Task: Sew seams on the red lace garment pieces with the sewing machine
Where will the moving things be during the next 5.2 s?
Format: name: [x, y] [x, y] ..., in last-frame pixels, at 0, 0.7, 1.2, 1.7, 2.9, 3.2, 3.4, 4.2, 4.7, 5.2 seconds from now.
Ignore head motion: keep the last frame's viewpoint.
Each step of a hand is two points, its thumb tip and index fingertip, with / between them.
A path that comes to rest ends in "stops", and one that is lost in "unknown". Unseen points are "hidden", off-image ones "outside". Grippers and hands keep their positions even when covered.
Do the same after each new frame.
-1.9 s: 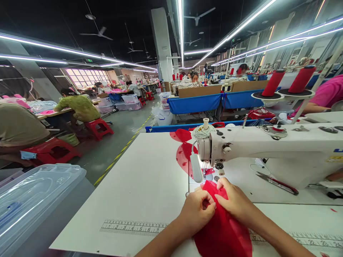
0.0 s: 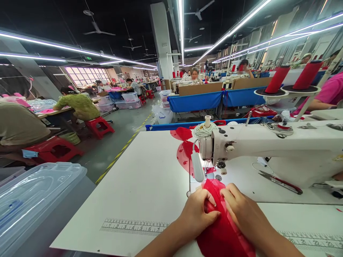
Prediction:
red lace garment piece: [222, 225] [225, 221] [224, 224] [223, 221] [222, 221] [223, 223] [223, 222] [223, 222] [218, 220] [214, 215]
left hand: [215, 215]/[212, 208] [211, 207]/[212, 203] [213, 207]/[214, 205] [215, 202]/[213, 203] [208, 207]/[215, 208] [218, 213]/[208, 207] [213, 210]/[207, 207] [202, 201]/[207, 201] [201, 203]/[206, 202] [203, 200]/[203, 200]
right hand: [232, 201]/[226, 205] [233, 191]/[229, 195] [217, 190]/[215, 198] [214, 190]/[213, 198] [214, 189]/[213, 197] [214, 190]/[213, 198] [214, 190]/[213, 198] [220, 187]/[215, 189] [215, 192]/[209, 196] [215, 195]/[205, 189]

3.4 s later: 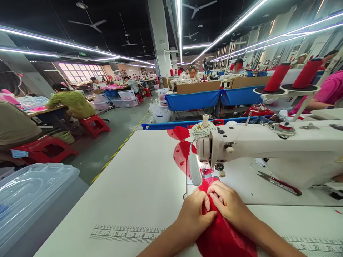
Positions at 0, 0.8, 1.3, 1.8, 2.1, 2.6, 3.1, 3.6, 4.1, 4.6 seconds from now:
red lace garment piece: [221, 227] [222, 228] [216, 226] [212, 219] [213, 221] [210, 214] [214, 217] [216, 223] [209, 215] [212, 217]
left hand: [211, 214]/[205, 211] [199, 205]/[205, 205] [199, 206]/[204, 206] [200, 204]/[201, 204] [195, 204]/[201, 201] [189, 188]/[194, 188] [205, 201]/[204, 204] [205, 204]/[200, 204] [193, 187]/[194, 193] [203, 206]/[200, 204]
right hand: [212, 193]/[211, 201] [218, 190]/[214, 192] [214, 195]/[207, 199] [213, 199]/[203, 191] [215, 200]/[202, 192] [217, 201]/[204, 197] [217, 200]/[203, 192] [217, 201]/[205, 197] stops

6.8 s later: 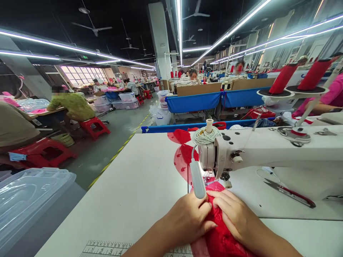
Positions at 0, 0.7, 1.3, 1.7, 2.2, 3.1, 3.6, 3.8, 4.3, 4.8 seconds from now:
red lace garment piece: [219, 230] [220, 233] [227, 242] [229, 242] [228, 242] [227, 239] stops
left hand: [219, 227]/[207, 214] [222, 237]/[209, 206] [220, 241]/[211, 203] [220, 238]/[213, 202] [220, 236]/[213, 202] [216, 227]/[212, 199] [215, 225]/[213, 197] [215, 225]/[213, 197] [215, 224]/[212, 196] [215, 223]/[209, 197]
right hand: [226, 210]/[209, 205] [225, 210]/[209, 205] [228, 208]/[217, 208] [229, 208]/[218, 207] [229, 208]/[218, 207] [226, 204]/[218, 205] [225, 202]/[217, 204] [225, 201]/[217, 203] [224, 200]/[216, 200] [219, 199]/[215, 198]

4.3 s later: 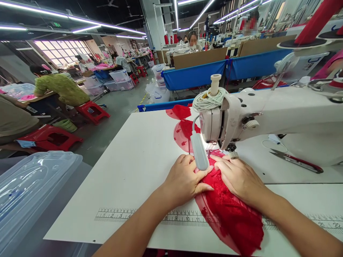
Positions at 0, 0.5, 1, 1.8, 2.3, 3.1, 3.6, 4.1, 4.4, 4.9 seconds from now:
red lace garment piece: [226, 203] [226, 202] [228, 200] [228, 198] [226, 197] [228, 196] [228, 196] [228, 194] [227, 191] [225, 190]
left hand: [216, 192]/[213, 168] [216, 191]/[210, 168] [222, 195]/[211, 171] [223, 205]/[211, 170] [221, 198]/[211, 166] [220, 189]/[213, 172] [221, 198]/[213, 178] [222, 199]/[215, 174] [221, 199]/[215, 170] [212, 178]/[204, 180]
right hand: [225, 170]/[217, 171] [221, 169]/[216, 169] [227, 174]/[215, 171] [232, 173]/[217, 170] [229, 171]/[216, 169] [227, 173]/[216, 172] [231, 171]/[219, 172] [228, 168]/[218, 169] [225, 166]/[216, 166] [227, 175]/[220, 180]

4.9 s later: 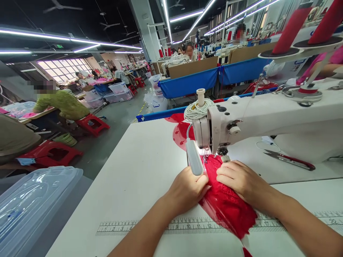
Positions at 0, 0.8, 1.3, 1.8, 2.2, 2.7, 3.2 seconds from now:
red lace garment piece: [223, 194] [224, 193] [224, 191] [221, 190] [222, 190] [222, 189] [221, 187]
left hand: [209, 183]/[203, 186] [221, 206]/[211, 176] [219, 203]/[210, 175] [217, 199]/[209, 170] [222, 199]/[209, 174] [220, 200]/[209, 172] [219, 198]/[209, 170]
right hand: [223, 179]/[218, 185] [224, 175]/[224, 184] [225, 173]/[222, 182] [224, 172]/[217, 176] [224, 171]/[225, 182] [224, 170]/[227, 183] [224, 169]/[225, 181]

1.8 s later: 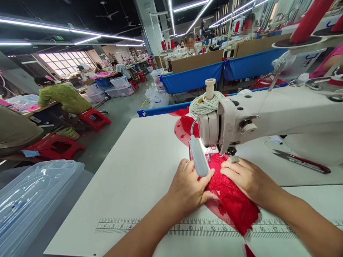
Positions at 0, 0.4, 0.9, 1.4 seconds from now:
right hand: [230, 173]/[221, 177] [230, 172]/[230, 183] [230, 171]/[233, 184] [230, 170]/[230, 182]

